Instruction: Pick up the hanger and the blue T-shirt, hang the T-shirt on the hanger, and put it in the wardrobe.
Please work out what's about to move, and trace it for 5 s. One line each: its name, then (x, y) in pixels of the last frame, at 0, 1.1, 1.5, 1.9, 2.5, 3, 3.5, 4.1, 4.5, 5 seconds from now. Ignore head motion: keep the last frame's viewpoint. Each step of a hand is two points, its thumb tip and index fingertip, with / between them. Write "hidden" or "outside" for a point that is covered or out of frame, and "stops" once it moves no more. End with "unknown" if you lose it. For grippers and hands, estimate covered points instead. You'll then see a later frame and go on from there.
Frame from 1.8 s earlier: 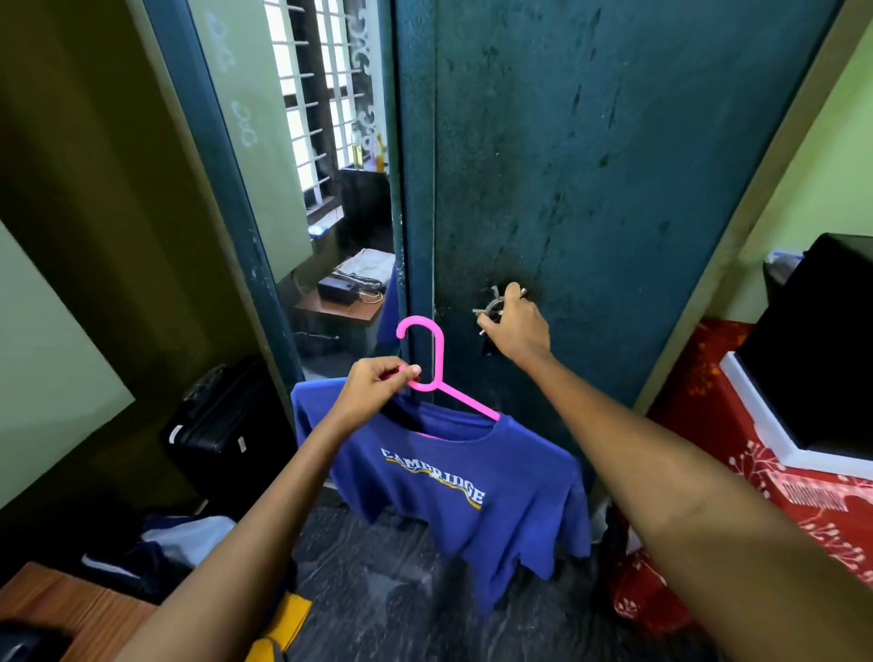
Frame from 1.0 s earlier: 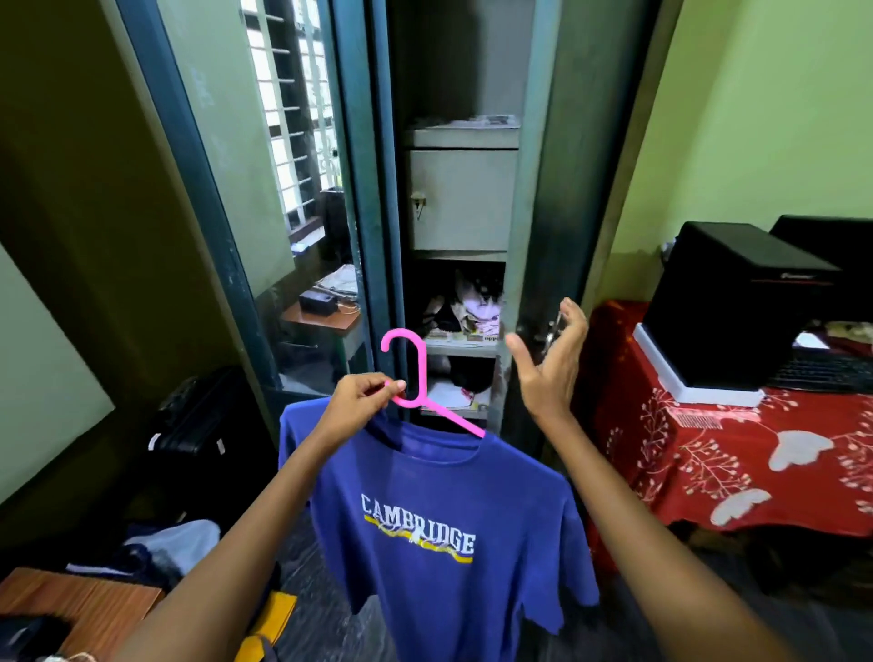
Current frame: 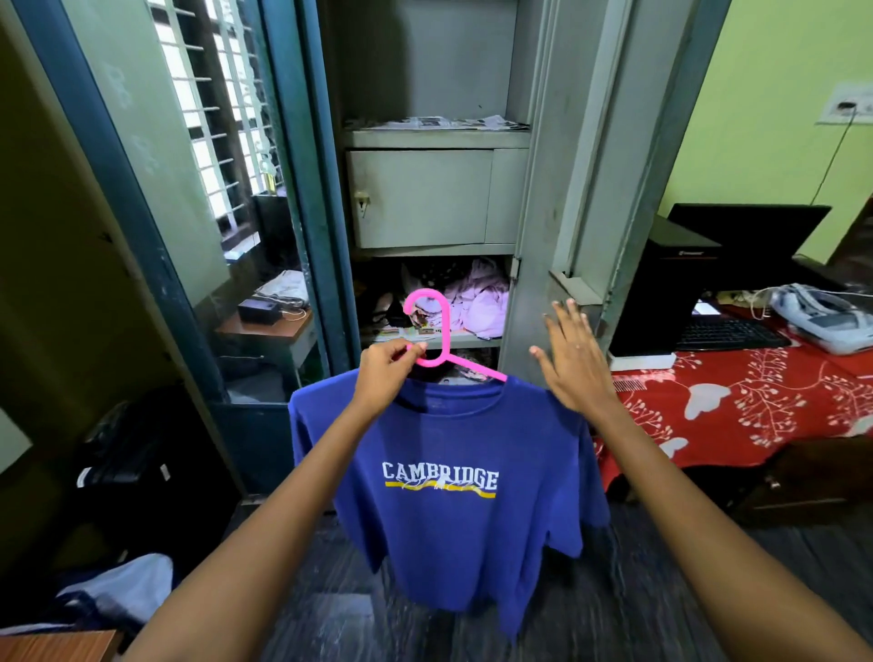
blue Cambridge T-shirt: (443, 491) (433, 409) (421, 365) (423, 337) (434, 318) (432, 332) (423, 342) (400, 347) (381, 348) (336, 361)
pink plastic hanger: (447, 356) (440, 279) (422, 251) (435, 242) (441, 241) (434, 246) (414, 249) (383, 249) (356, 252) (291, 268)
teal metal wardrobe door: (600, 232) (580, 209) stops
mirrored wardrobe door: (205, 246) (205, 246) (205, 246) (205, 246) (210, 204) (198, 222) (139, 233) (54, 259) (14, 274) outside
left hand: (421, 348)/(417, 369) (419, 266)/(412, 284) (403, 246)/(398, 262) (385, 241)/(383, 239) (351, 248)/(349, 240) (338, 276)/(324, 284) (327, 270)/(308, 245) (198, 343)/(133, 305) (136, 361)/(63, 322) (91, 364)/(6, 327)
right hand: (530, 346)/(545, 318) (456, 296)/(455, 302) (430, 256)/(427, 256) (441, 249)/(442, 249) (445, 238)/(450, 243) (438, 241)/(444, 248) (416, 245)/(423, 247) (388, 243)/(393, 248) (362, 252)/(370, 250) (298, 261)/(307, 267)

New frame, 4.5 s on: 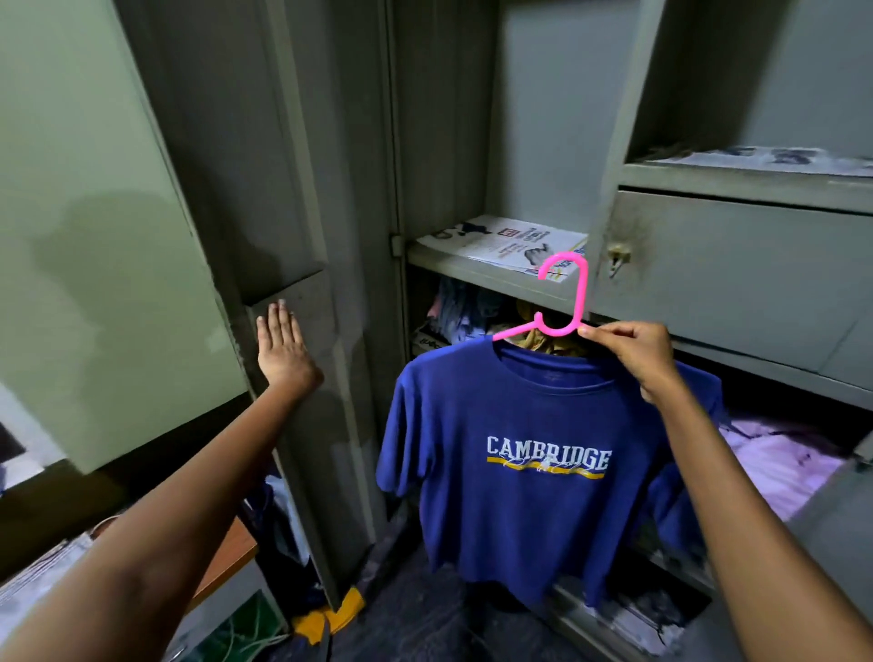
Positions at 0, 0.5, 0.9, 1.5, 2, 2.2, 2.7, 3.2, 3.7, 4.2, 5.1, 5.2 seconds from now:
blue Cambridge T-shirt: (543, 468) (479, 456) (434, 439) (431, 431) (478, 429) (518, 428) (615, 426) (738, 342) (840, 186) outside outside outside
pink plastic hanger: (566, 329) (479, 324) (434, 312) (429, 310) (506, 289) (569, 274) (693, 209) outside outside outside outside outside
mirrored wardrobe door: (280, 259) (269, 259) (266, 249) (262, 251) (253, 241) (253, 241) (253, 241) (253, 241) hidden hidden hidden hidden
left hand: (317, 361)/(282, 310) (291, 349)/(254, 301) (270, 340)/(238, 291) (276, 332)/(242, 290) (442, 294)/(445, 288) (496, 272)/(500, 268) (593, 215)/(597, 216) (713, 102)/(707, 49) (732, 36)/outside outside outside outside
right hand: (575, 331)/(587, 333) (489, 319)/(498, 327) (439, 307)/(451, 319) (436, 302)/(446, 313) (516, 284)/(528, 307) (582, 279)/(591, 294) (762, 264)/(768, 267) outside outside unknown

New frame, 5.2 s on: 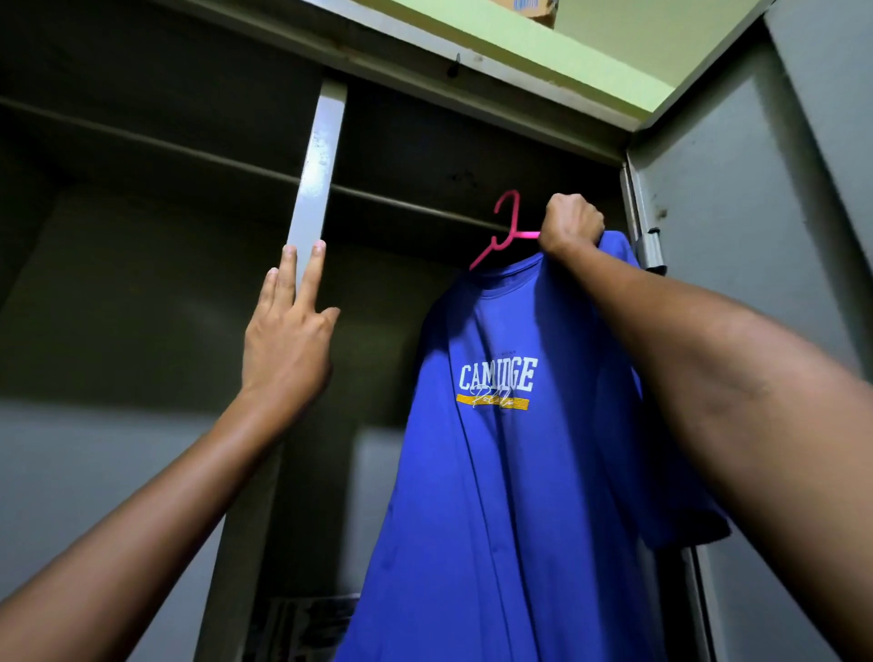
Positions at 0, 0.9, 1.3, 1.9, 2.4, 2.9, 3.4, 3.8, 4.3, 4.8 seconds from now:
blue Cambridge T-shirt: (518, 457) (501, 445) (538, 465) (562, 475) (557, 442) (554, 429) (549, 423) (548, 423) (555, 437) (555, 436)
pink plastic hanger: (511, 236) (517, 262) (530, 270) stops
left hand: (315, 330)/(324, 315) (312, 332)/(324, 314) (309, 332)/(316, 318) (318, 343)/(319, 325) (318, 343)/(312, 337) (311, 343)/(308, 333) (314, 347)/(310, 330) (415, 448)/(411, 428) (463, 602)/(456, 590) (496, 600)/(497, 596)
right hand: (570, 220)/(562, 215) (554, 244)/(550, 240) (576, 266)/(576, 262) (487, 442)/(534, 462) (500, 531)/(506, 531) (493, 556)/(503, 561) (552, 591)/(574, 608) (549, 604)/(553, 592) (589, 595)/(596, 583) (511, 627)/(524, 624)

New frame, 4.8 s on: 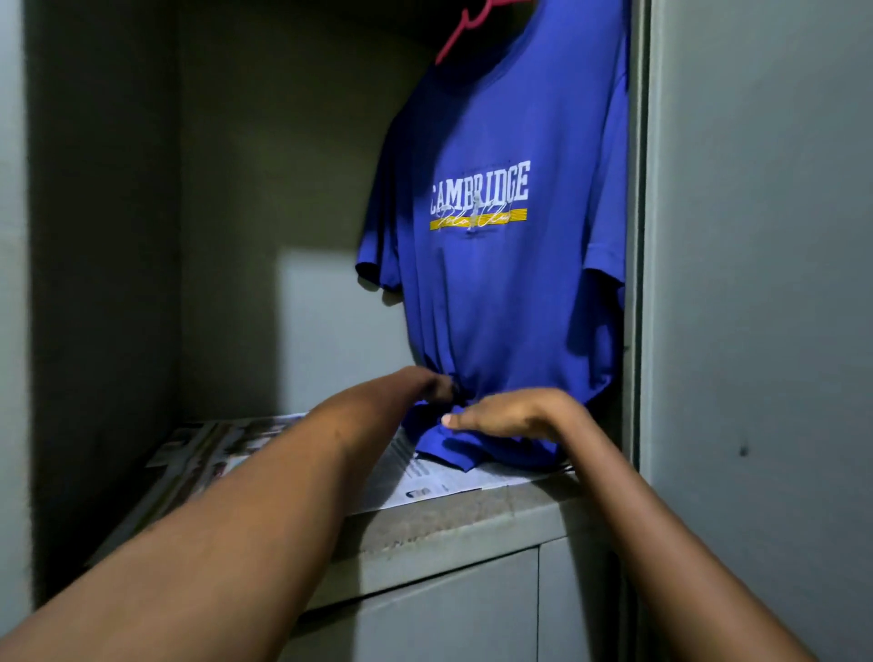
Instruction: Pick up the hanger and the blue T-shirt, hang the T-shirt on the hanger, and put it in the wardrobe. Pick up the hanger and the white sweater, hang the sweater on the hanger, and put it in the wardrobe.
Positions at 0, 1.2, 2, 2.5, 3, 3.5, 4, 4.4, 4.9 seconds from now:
blue Cambridge T-shirt: (505, 239) (503, 243) (446, 240) (446, 240) hidden hidden hidden hidden hidden
left hand: (439, 408)/(442, 406) (448, 355)/(423, 335) (595, 395)/(546, 359) unknown
right hand: (439, 422)/(457, 421) (461, 331)/(487, 319) (721, 439)/(672, 405) unknown

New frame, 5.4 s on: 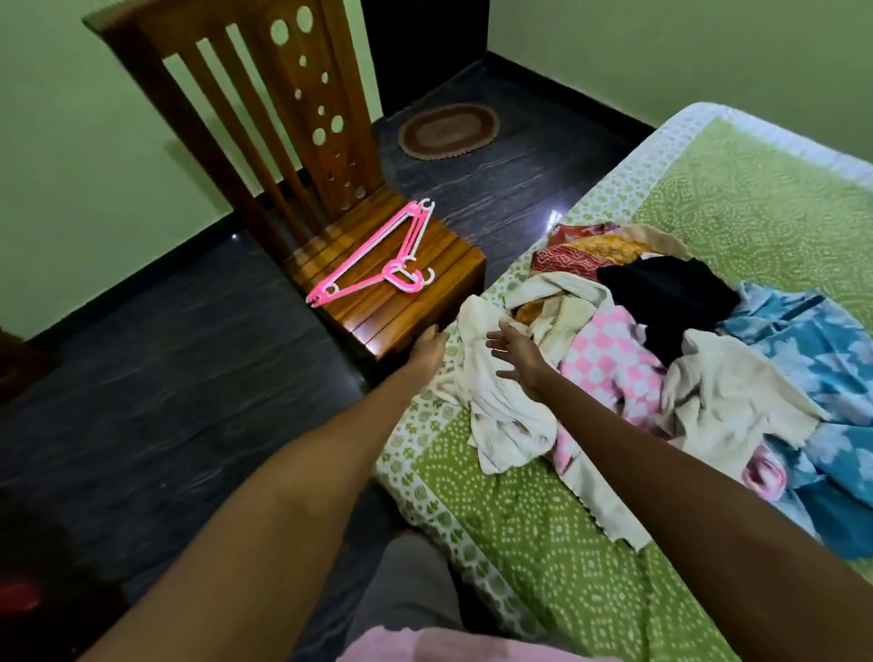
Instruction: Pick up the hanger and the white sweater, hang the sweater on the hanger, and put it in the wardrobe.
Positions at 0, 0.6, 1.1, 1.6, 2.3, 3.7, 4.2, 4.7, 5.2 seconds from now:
pink plastic hanger: (382, 259) (382, 259) (395, 267) (497, 294) (623, 416) (804, 310) (858, 399) (731, 397) (816, 380)
white ribbed sweater: (502, 396) (502, 396) (502, 396) (502, 396) (505, 386) (643, 359) (612, 359) (631, 382) (654, 353)
left hand: (447, 330)/(436, 324) (375, 287)/(367, 279) (376, 288)/(377, 285) (468, 305)/(464, 319) (526, 373)/(521, 360) (645, 265)/(626, 311) (720, 277)/(729, 296) (725, 248)/(744, 285) (653, 187)/(689, 177)
right hand: (498, 320)/(481, 337) (390, 288)/(382, 287) (385, 263)/(380, 265) (479, 269)/(465, 271) (645, 405)/(642, 392) (807, 301)/(806, 288) (857, 346)/outside (704, 346)/(719, 339) (788, 361)/(806, 340)

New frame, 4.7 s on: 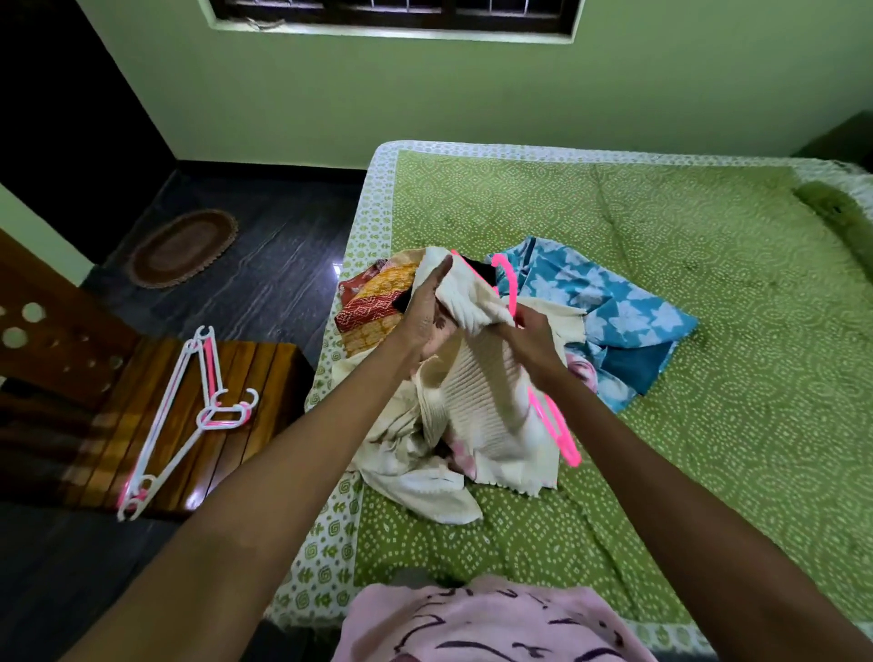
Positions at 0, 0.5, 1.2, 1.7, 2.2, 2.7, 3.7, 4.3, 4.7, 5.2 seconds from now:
pink plastic hanger: (525, 348) (554, 310) (562, 302) (552, 285) (595, 295) (615, 274) (577, 326) (639, 226) (572, 336) (580, 317)
white ribbed sweater: (464, 382) (462, 352) (485, 363) (486, 367) (515, 373) (528, 364) (479, 378) (507, 342) (464, 402) (484, 379)
left hand: (451, 263)/(478, 279) (380, 243)/(397, 228) (419, 289)/(436, 302) (491, 328)/(485, 290) (562, 321)/(547, 308) (528, 364)/(527, 352) (557, 271)/(534, 275) (464, 294)/(474, 287) (518, 302)/(505, 308) (467, 326)/(481, 334)
right hand: (486, 331)/(491, 319) (532, 311)/(531, 293) (547, 267)/(549, 271) (568, 290)/(561, 282) (601, 302)/(603, 291) (647, 279)/(638, 269) (529, 299)/(538, 302) (632, 206)/(638, 210) (519, 332)/(526, 307) (552, 278)/(569, 292)

